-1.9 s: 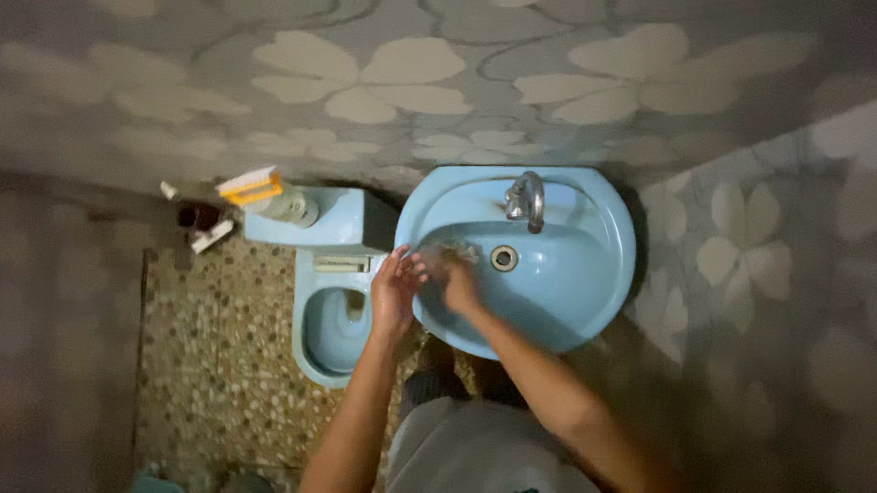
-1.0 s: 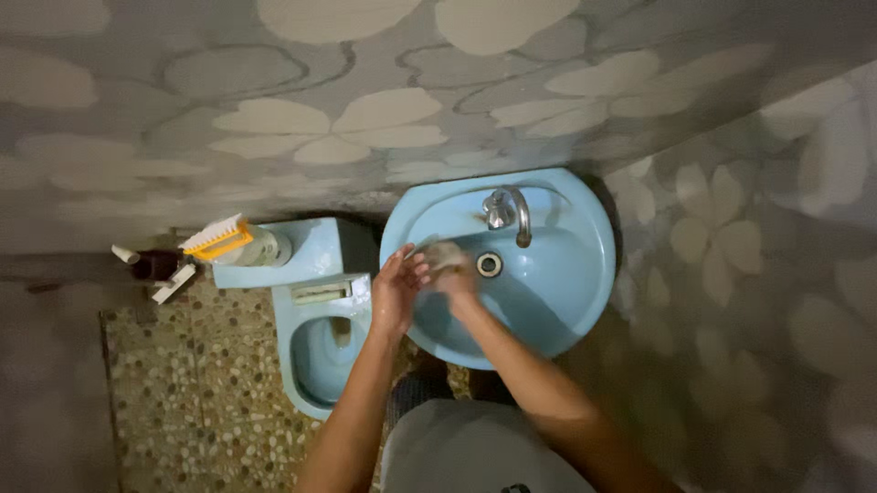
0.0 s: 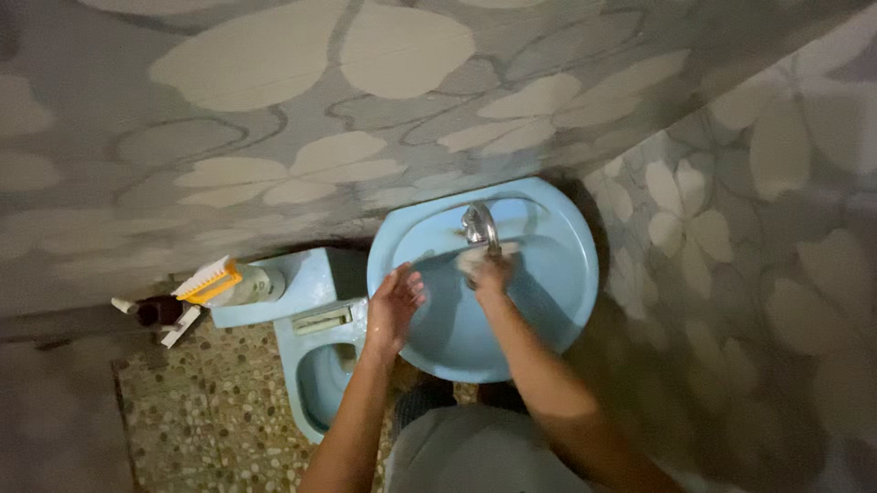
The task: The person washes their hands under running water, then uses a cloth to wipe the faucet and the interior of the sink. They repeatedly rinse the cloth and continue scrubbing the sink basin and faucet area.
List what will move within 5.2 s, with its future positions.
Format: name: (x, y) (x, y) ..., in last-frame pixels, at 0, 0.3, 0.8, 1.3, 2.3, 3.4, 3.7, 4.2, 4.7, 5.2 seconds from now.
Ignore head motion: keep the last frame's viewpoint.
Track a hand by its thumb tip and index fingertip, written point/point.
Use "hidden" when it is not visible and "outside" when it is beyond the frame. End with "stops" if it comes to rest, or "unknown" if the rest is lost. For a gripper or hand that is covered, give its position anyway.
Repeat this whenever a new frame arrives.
beige cleaning cloth: (482, 257) (543, 240) (513, 203) (494, 193) (555, 200) (456, 197) (428, 206) (368, 250) (412, 238) (493, 257)
left hand: (391, 274)/(407, 267) (389, 270)/(405, 262) (403, 272)/(421, 265) (413, 285)/(430, 279) (395, 292)/(414, 286) (327, 287)/(350, 280) (345, 268)/(367, 262) (331, 274)/(352, 267) (352, 271)/(370, 263) (370, 285)/(389, 278)
right hand: (480, 253)/(488, 245) (546, 232)/(563, 226) (518, 227)/(505, 217) (490, 213)/(487, 205) (564, 220)/(567, 218) (436, 203)/(455, 199) (416, 221)/(422, 207) (371, 278)/(361, 268) (411, 268)/(390, 252) (513, 261)/(503, 239)

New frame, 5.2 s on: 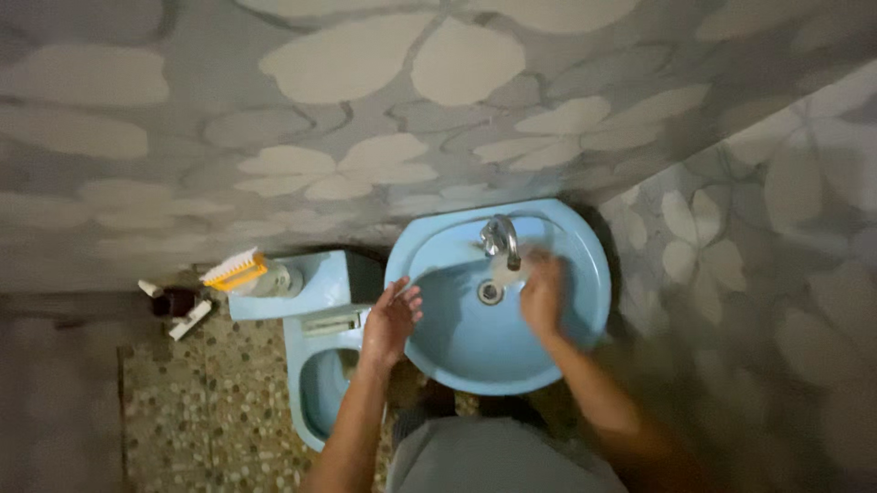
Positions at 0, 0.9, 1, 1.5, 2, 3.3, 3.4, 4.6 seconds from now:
beige cleaning cloth: (513, 268) (533, 216) (536, 224) (551, 328) (526, 276) (504, 262) (474, 266) (458, 353)
left hand: (390, 285)/(408, 281) (430, 287)/(447, 284) (435, 289)/(453, 285) (446, 306)/(462, 301) (436, 320)/(453, 316) (373, 332)/(391, 325) (370, 328)/(388, 321) (391, 310)/(409, 302)
right hand: (532, 274)/(524, 252) (526, 238)/(520, 227) (542, 245)/(535, 234) (547, 348)/(539, 339) (531, 290)/(525, 278) (505, 257)/(506, 256) (479, 261)/(479, 260) (460, 355)/(458, 350)

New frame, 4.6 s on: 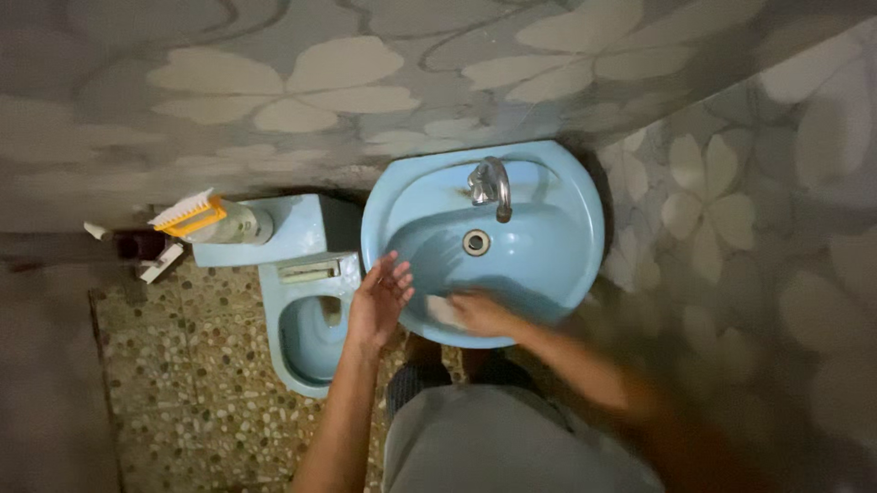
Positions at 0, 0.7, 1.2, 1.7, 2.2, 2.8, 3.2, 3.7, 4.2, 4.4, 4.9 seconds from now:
beige cleaning cloth: (447, 311) (453, 312) (422, 258) (527, 236) (448, 315) (477, 332) (499, 344) (574, 159) (546, 209) (534, 165) (416, 182)
left hand: (375, 266)/(394, 258) (394, 279)/(410, 273) (380, 281)/(397, 272) (385, 281)/(402, 273) (385, 281)/(403, 274) (395, 269)/(411, 257) (429, 258)/(444, 250) (452, 258)/(467, 252) (469, 251)/(480, 247) (466, 249)/(478, 244) (387, 249)/(399, 262)
right hand: (448, 313)/(447, 308) (459, 316)/(464, 306) (428, 277)/(427, 264) (529, 241)/(535, 239) (445, 321)/(442, 309) (387, 320)/(391, 298) (496, 375)/(487, 362) (552, 187)/(559, 170) (550, 217)/(546, 201) (529, 187)/(524, 168) (421, 211)/(416, 183)

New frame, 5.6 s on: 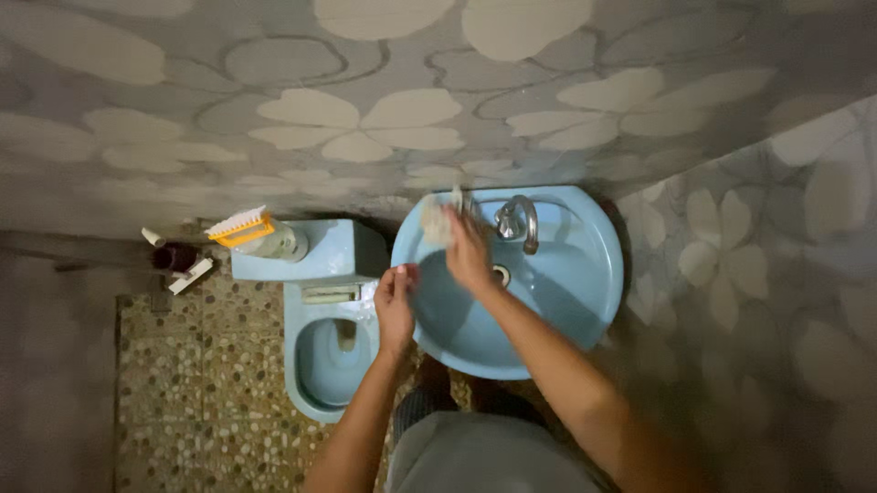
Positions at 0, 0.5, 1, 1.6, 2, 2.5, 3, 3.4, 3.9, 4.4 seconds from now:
beige cleaning cloth: (445, 216) (453, 335) (451, 330) (459, 329) (417, 331) (544, 346) (564, 212) (506, 228) (497, 225) (516, 205)
left hand: (400, 267)/(415, 272) (391, 272)/(407, 273) (391, 280)/(411, 278) (407, 281)/(420, 280) (408, 273)/(420, 270) (434, 283)/(443, 280) (441, 290)/(451, 287) (438, 283)/(452, 281) (427, 281)/(442, 278) (418, 278)/(434, 276)
right hand: (455, 241)/(448, 210) (465, 325)/(459, 312) (453, 340)/(451, 328) (458, 333)/(459, 320) (412, 346)/(407, 320) (557, 367)/(536, 345) (550, 238)/(560, 203) (500, 242)/(519, 222) (504, 250)/(508, 219) (505, 211)/(519, 191)

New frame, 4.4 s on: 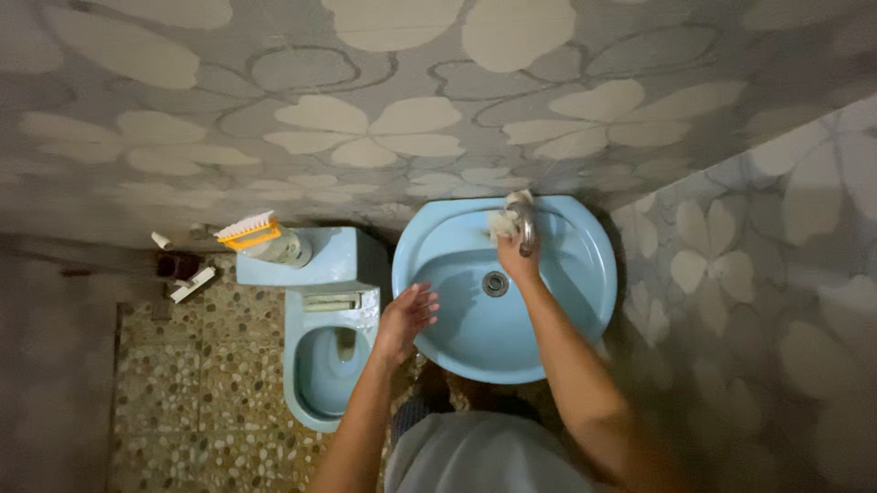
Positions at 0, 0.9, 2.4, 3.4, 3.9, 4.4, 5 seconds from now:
beige cleaning cloth: (508, 219) (540, 198) (561, 239) (432, 261) (486, 273) (582, 277) (538, 358)
left hand: (413, 289)/(428, 287) (404, 270)/(420, 268) (420, 281)/(436, 284) (427, 269)/(444, 267) (447, 284)/(459, 282) (447, 299)/(455, 307) (448, 307)/(468, 308)
right hand: (498, 225)/(512, 206) (534, 210)/(531, 196) (537, 277)/(541, 239) (421, 287)/(423, 265) (486, 277)/(500, 257) (567, 294)/(559, 271) (529, 374)/(511, 364)

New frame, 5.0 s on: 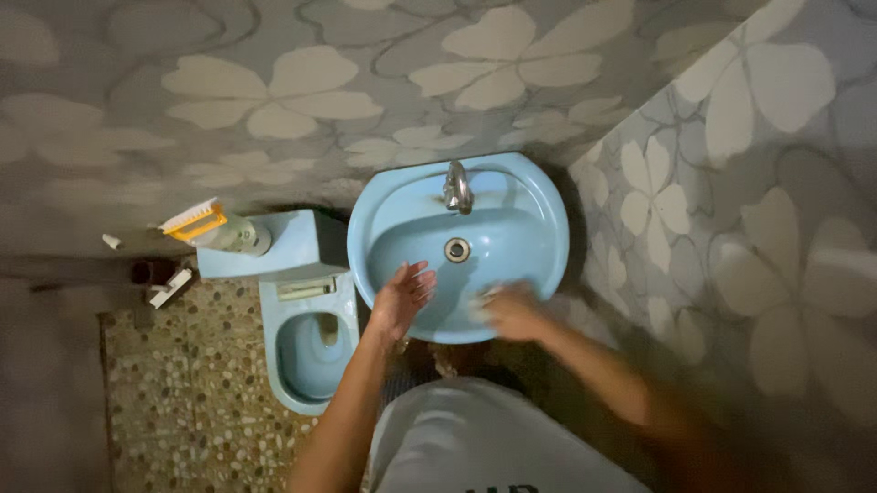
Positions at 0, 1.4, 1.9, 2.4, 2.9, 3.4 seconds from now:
beige cleaning cloth: (491, 303) (376, 278) (292, 255) (279, 214) (271, 218) (262, 228)
left hand: (404, 266)/(426, 266) (387, 288)/(384, 264) (312, 269)/(301, 254) (292, 242)/(274, 233) (291, 246)/(279, 238) (344, 256)/(350, 246)
right hand: (491, 324)/(475, 318) (398, 271)/(400, 244) (298, 244)/(297, 231) (293, 233)/(287, 210) (290, 233)/(290, 218) (377, 256)/(380, 246)

